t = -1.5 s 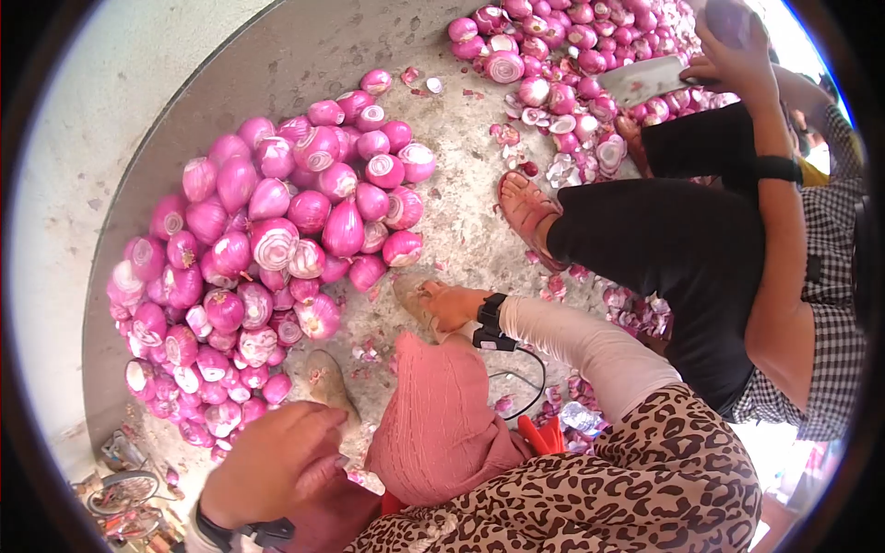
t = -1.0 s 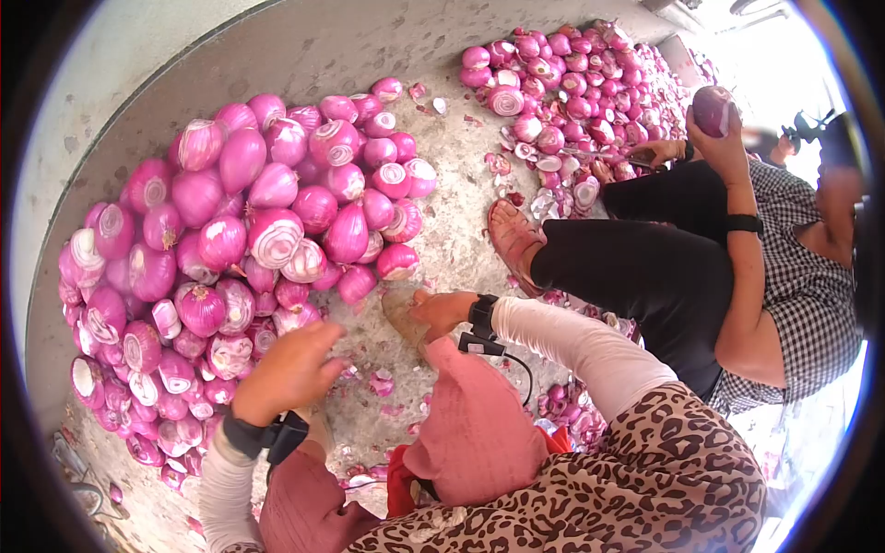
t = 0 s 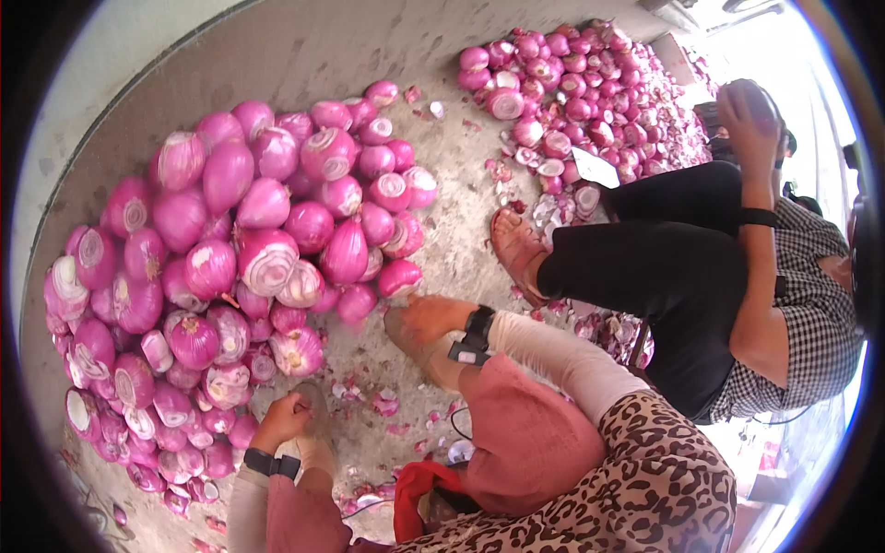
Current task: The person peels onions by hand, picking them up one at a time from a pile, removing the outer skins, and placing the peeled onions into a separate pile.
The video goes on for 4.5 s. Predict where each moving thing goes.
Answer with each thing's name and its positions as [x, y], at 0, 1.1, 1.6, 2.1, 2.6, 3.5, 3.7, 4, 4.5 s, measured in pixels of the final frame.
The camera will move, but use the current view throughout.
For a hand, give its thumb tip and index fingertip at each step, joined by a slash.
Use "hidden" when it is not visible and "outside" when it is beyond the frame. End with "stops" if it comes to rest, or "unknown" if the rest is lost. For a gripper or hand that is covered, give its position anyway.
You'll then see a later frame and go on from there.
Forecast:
red onion with a cut end: [400, 279] [396, 274] [401, 299] [365, 366] [364, 349] [369, 340] [367, 343] [368, 359] [381, 346]
left hand: [311, 410]/[306, 402] [314, 399]/[311, 392] [333, 390]/[333, 379] [337, 363]/[341, 349] [324, 351]/[330, 347] [338, 376]/[335, 376] [342, 376]/[340, 381] [347, 362]/[339, 365] [349, 402]/[343, 392]
right hand: [418, 336]/[411, 321] [387, 280]/[402, 255] [399, 298]/[400, 287] [378, 370]/[355, 352] [383, 345]/[339, 327] [388, 332]/[347, 317] [390, 336]/[346, 320] [381, 351]/[345, 335] [397, 338]/[361, 325]

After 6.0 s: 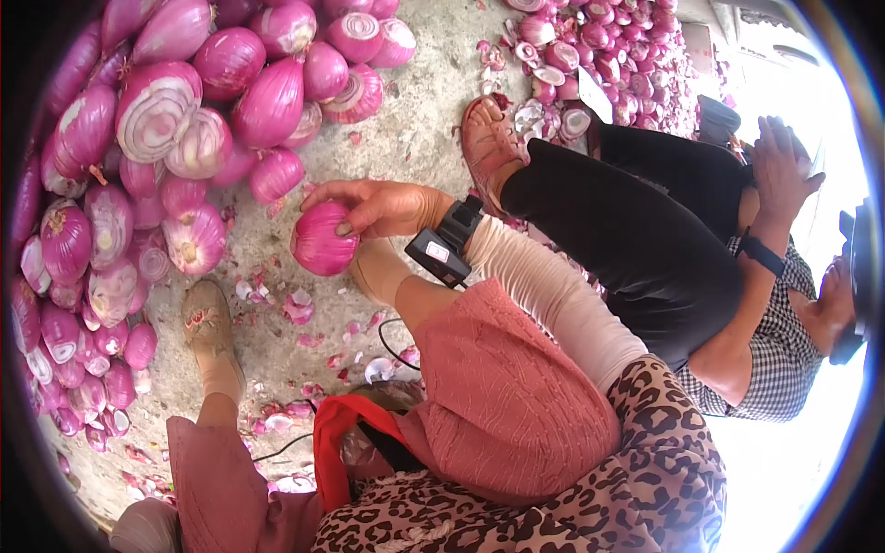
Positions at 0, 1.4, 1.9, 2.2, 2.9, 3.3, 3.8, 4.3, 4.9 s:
red onion with a cut end: [325, 238] [375, 178] [319, 198] [289, 235] [272, 232] [295, 240] [324, 208] [412, 115] [422, 98]
left hand: [246, 362]/[236, 342] [212, 318]/[210, 298] [270, 261]/[268, 199] [301, 267]/[278, 179] [226, 208]/[281, 229] [283, 256]/[296, 261] [241, 248]/[249, 250] [178, 218]/[183, 207] [185, 220]/[191, 214]
right hand: [346, 231]/[305, 206] [370, 166]/[357, 153] [336, 134]/[292, 177] [302, 173]/[284, 217] [314, 264]/[257, 182] [322, 258]/[270, 207] [346, 184]/[312, 172] [424, 98]/[405, 96] [462, 75]/[400, 85]

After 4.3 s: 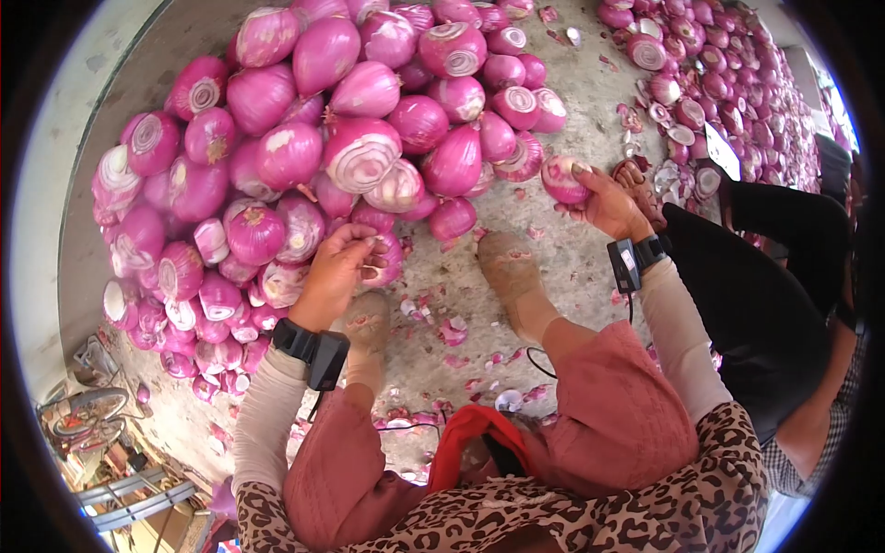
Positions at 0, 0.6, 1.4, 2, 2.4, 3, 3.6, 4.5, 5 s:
red onion with a cut end: [567, 180] [575, 166] [479, 262] [619, 131] hidden hidden hidden hidden hidden
red onion with a pale patch: [514, 108] [514, 108] [514, 108] [514, 108] [514, 108] [514, 108] [514, 104] [444, 235] [467, 209]
left hand: [370, 238]/[375, 231] [376, 242]/[381, 237] [447, 302]/[446, 267] [374, 276]/[374, 265] [378, 279]/[376, 264] [385, 282]/[385, 273] [384, 285]/[385, 274] [459, 266]/[434, 205] [426, 244]/[428, 242]
right hand: [576, 166]/[560, 162] [605, 147]/[556, 154] [497, 237]/[466, 229] [625, 112]/[614, 117] [586, 134]/[581, 126] [516, 159]/[541, 114] [503, 98]/[536, 82] [474, 202]/[433, 226] [496, 169]/[451, 211]

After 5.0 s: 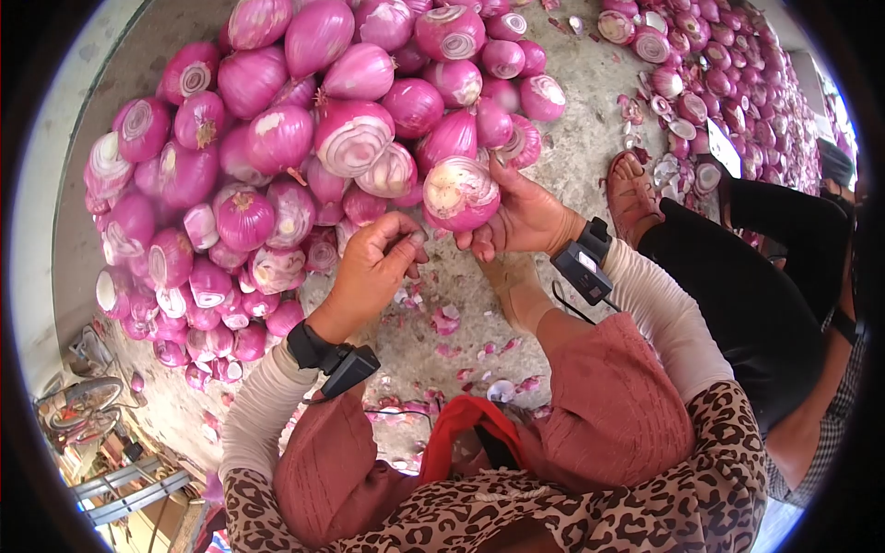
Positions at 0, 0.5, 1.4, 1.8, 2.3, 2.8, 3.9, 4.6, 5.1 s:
red onion with a pale patch: [460, 195] [453, 209] [548, 97] [578, 84] [565, 7] stops
red onion with exposed rings: [449, 33] [449, 33] [449, 33] [449, 33] [449, 33] [471, 29] [414, 253] [430, 286] [524, 190]
left hand: [417, 231]/[420, 228] [416, 227]/[423, 246] [394, 263]/[398, 258] [388, 265]/[392, 261] [385, 264]/[389, 261] [374, 265]/[377, 259] [404, 292]/[411, 230] [399, 306]/[402, 304] [323, 309]/[326, 312]
right hand: [491, 155]/[444, 196] [484, 176]/[442, 207] [573, 72]/[550, 80] [589, 56]/[583, 61] [507, 57]/[525, 34] [475, 19]/outside [451, 287]/[387, 202] [440, 271]/[409, 250] [544, 174]/[509, 162]

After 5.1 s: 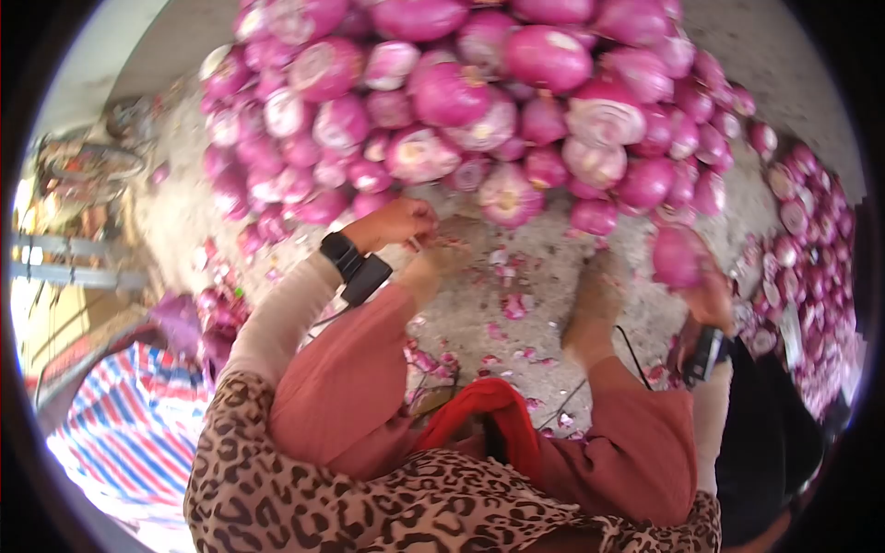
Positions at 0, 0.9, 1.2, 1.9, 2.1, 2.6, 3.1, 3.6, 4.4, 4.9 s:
red onion with exposed rings: [679, 257] [693, 240] [735, 220] [759, 252] stops
red onion with a cut end: [371, 205] [371, 205] [371, 205] [378, 233] [380, 236] [507, 244] [568, 265] [588, 254] [610, 266] [633, 295]
left hand: [434, 225]/[431, 228] [345, 246]/[346, 245] [362, 248]/[347, 246] [394, 223]/[365, 217] [390, 221]/[369, 211] [507, 208]/[527, 223] [556, 194]/[582, 215] [577, 273]/[596, 207] [584, 306]/[636, 229] [535, 251]/[536, 237]
right hand: [705, 259]/[680, 228] [723, 244]/[697, 222] [756, 219]/[733, 213] [729, 211]/[723, 199] [689, 221]/[681, 204] [532, 277]/[530, 194] [609, 226]/[555, 205] [604, 287]/[594, 227] [630, 275]/[594, 212] [648, 319]/[620, 246]

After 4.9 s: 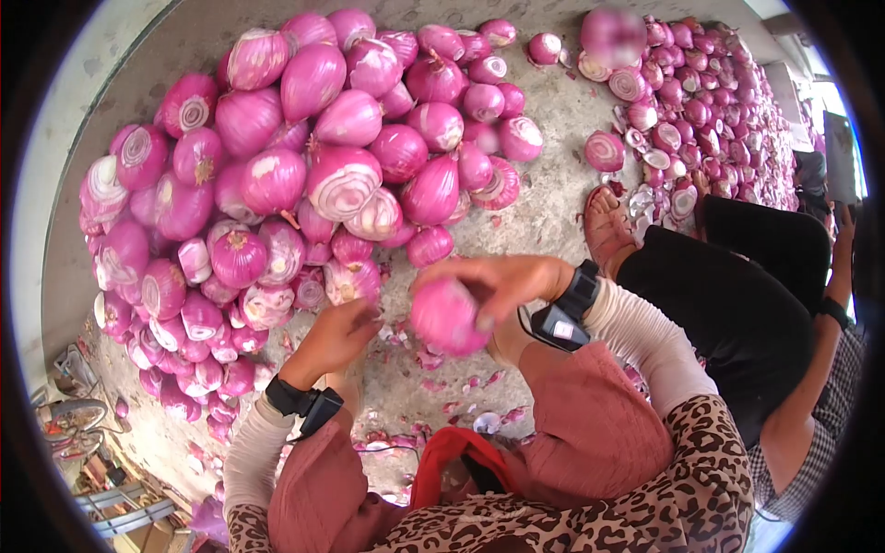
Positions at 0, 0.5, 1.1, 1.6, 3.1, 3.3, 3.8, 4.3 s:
red onion with a cut end: [449, 315] [565, 85] hidden hidden hidden hidden hidden hidden
large red onion with exposed rings: [343, 181] [343, 181] [343, 181] [338, 183] [428, 264] [443, 284] [471, 273] [468, 271]
red onion with a stem: [272, 181] [272, 181] [272, 181] [272, 181] [350, 277] [361, 297] [402, 308] [412, 299]
left hand: [376, 324]/[374, 310] [341, 325]/[337, 321] [342, 318]/[343, 315] [346, 316]/[348, 311] [347, 290]/[338, 246] [362, 310]/[358, 265] [400, 301]/[402, 285] [390, 284]/[412, 280]
right hand: [478, 324]/[421, 279] [582, 68]/[559, 74] [434, 199]/[434, 157] [338, 220]/[315, 157] [439, 219]/[397, 232] [443, 257]/[412, 260] [470, 247]/[445, 252] [480, 244]/[441, 242]

